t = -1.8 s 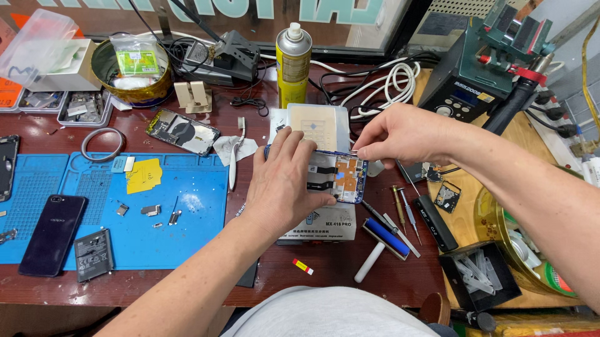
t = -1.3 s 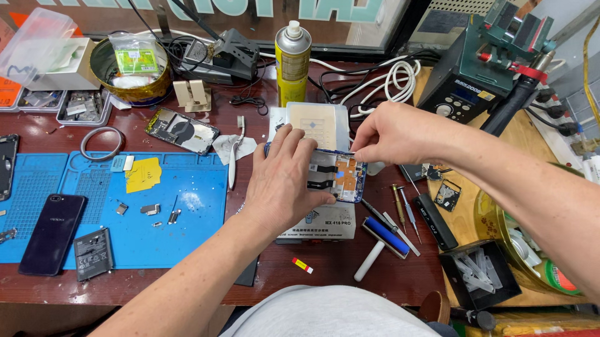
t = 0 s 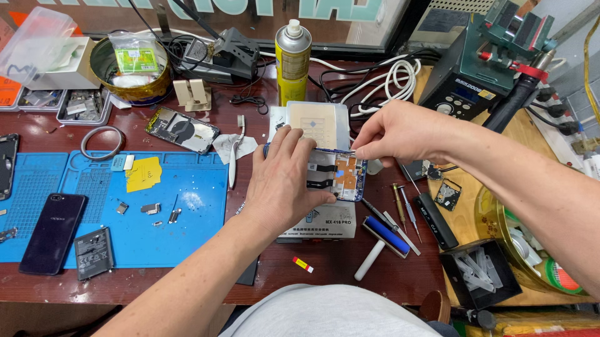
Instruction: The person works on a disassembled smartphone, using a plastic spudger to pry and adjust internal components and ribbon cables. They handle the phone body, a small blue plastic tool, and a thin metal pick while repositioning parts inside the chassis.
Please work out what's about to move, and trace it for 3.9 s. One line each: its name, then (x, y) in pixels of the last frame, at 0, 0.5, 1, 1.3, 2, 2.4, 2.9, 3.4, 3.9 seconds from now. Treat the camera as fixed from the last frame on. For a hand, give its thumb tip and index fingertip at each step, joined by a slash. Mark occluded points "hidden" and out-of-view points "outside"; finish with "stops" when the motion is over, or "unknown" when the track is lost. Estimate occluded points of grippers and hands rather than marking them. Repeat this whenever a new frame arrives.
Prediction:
tiny thin metal pick: (352, 152) (354, 149) (355, 147) (356, 146) (350, 152) (349, 152) (349, 152) (351, 135) (358, 120)
right hand: (356, 155)/(355, 155) (356, 160)/(356, 153) (355, 159)/(355, 155) (361, 148)/(355, 149) (356, 157)/(350, 153) (354, 156)/(348, 153) (352, 157)/(349, 153) (358, 139)/(352, 137) (360, 126)/(358, 127)

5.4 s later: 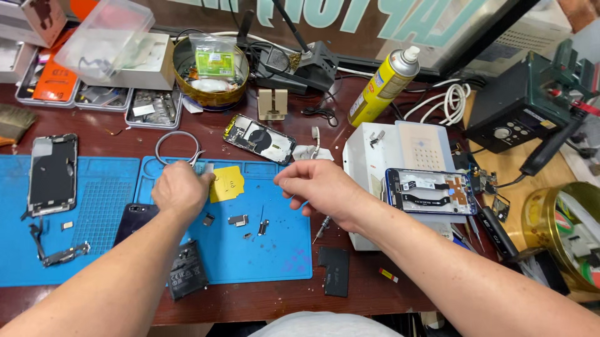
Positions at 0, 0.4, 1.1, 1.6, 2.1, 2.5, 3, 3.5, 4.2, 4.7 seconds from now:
blue open smartphone chassis: (430, 192) (430, 192) (430, 192) (430, 192) (448, 204) (444, 203) (454, 203) stops
small blue pry tool: (203, 169) (233, 171) (353, 155) (546, 180) (541, 174) (528, 174) (541, 178) (534, 181) (539, 192) (543, 192)
gray looped cable with metal tip: (178, 149) (178, 149) (217, 142) (240, 149) stops
left hand: (212, 176)/(190, 180) (243, 177)/(228, 176) (229, 161)/(222, 156) (336, 161)/(330, 147) (469, 238)/(455, 176) (462, 235)/(452, 178) (464, 234)/(473, 181) (462, 235)/(465, 180) stops
right hand: (282, 184)/(278, 186) (280, 182)/(276, 166) (354, 163)/(356, 156) (518, 182)/(520, 170) (511, 175)/(503, 166) (497, 174)/(493, 164) (506, 176)/(501, 165) (500, 180)/(495, 170) (501, 191)/(500, 182) (502, 190)/(501, 181)

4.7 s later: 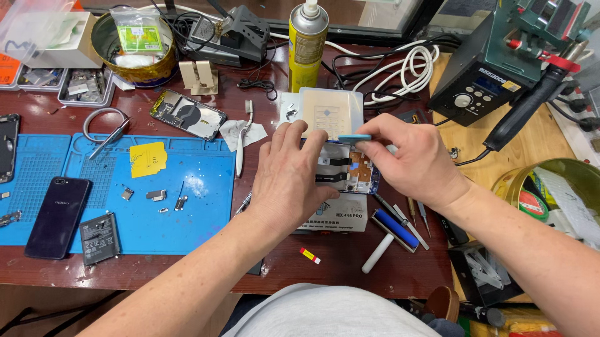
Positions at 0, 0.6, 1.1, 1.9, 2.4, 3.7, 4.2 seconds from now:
small blue pry tool: (354, 139) (347, 151) (344, 143) (347, 136) (346, 135) (337, 151) (361, 129)
right hand: (361, 144)/(360, 135) (363, 157)/(353, 142) (356, 147)/(352, 135) (357, 143)/(355, 133) (355, 142)/(353, 133) (350, 155)/(346, 145) (367, 134)/(368, 131)

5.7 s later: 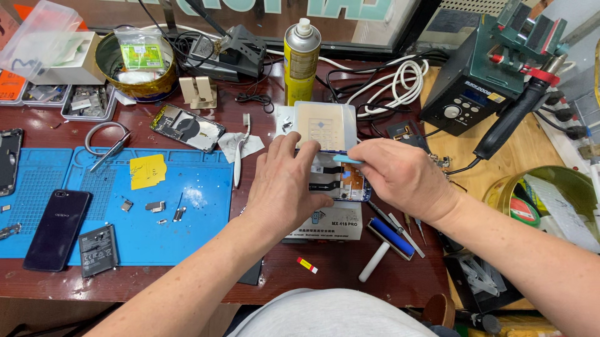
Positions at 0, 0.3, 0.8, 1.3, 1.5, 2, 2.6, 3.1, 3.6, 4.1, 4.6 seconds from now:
small blue pry tool: (346, 159) (344, 151) (346, 147) (340, 161) (345, 148) (340, 158) (340, 156) (338, 161) (336, 161) (360, 140) (351, 148)
right hand: (361, 163)/(352, 151) (358, 156)/(353, 145) (355, 151)/(354, 142) (355, 164)/(348, 152) (354, 154)/(353, 146) (352, 162)/(348, 151) (351, 161)/(347, 151) (351, 164)/(345, 152) (351, 166)/(343, 155) (366, 147)/(363, 141) (356, 153)/(353, 146)

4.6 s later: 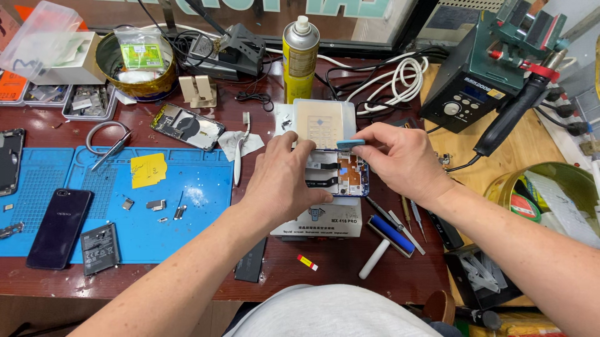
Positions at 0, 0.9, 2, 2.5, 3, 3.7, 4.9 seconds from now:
small blue pry tool: (351, 144) (349, 139) (333, 154) (333, 154) (351, 141) (351, 148) (346, 159)
right hand: (357, 149)/(353, 142) (357, 144)/(356, 138) (354, 160)/(344, 150) (356, 161)/(344, 147) (360, 147)/(354, 137) (359, 154)/(353, 143) (366, 166)/(352, 152)

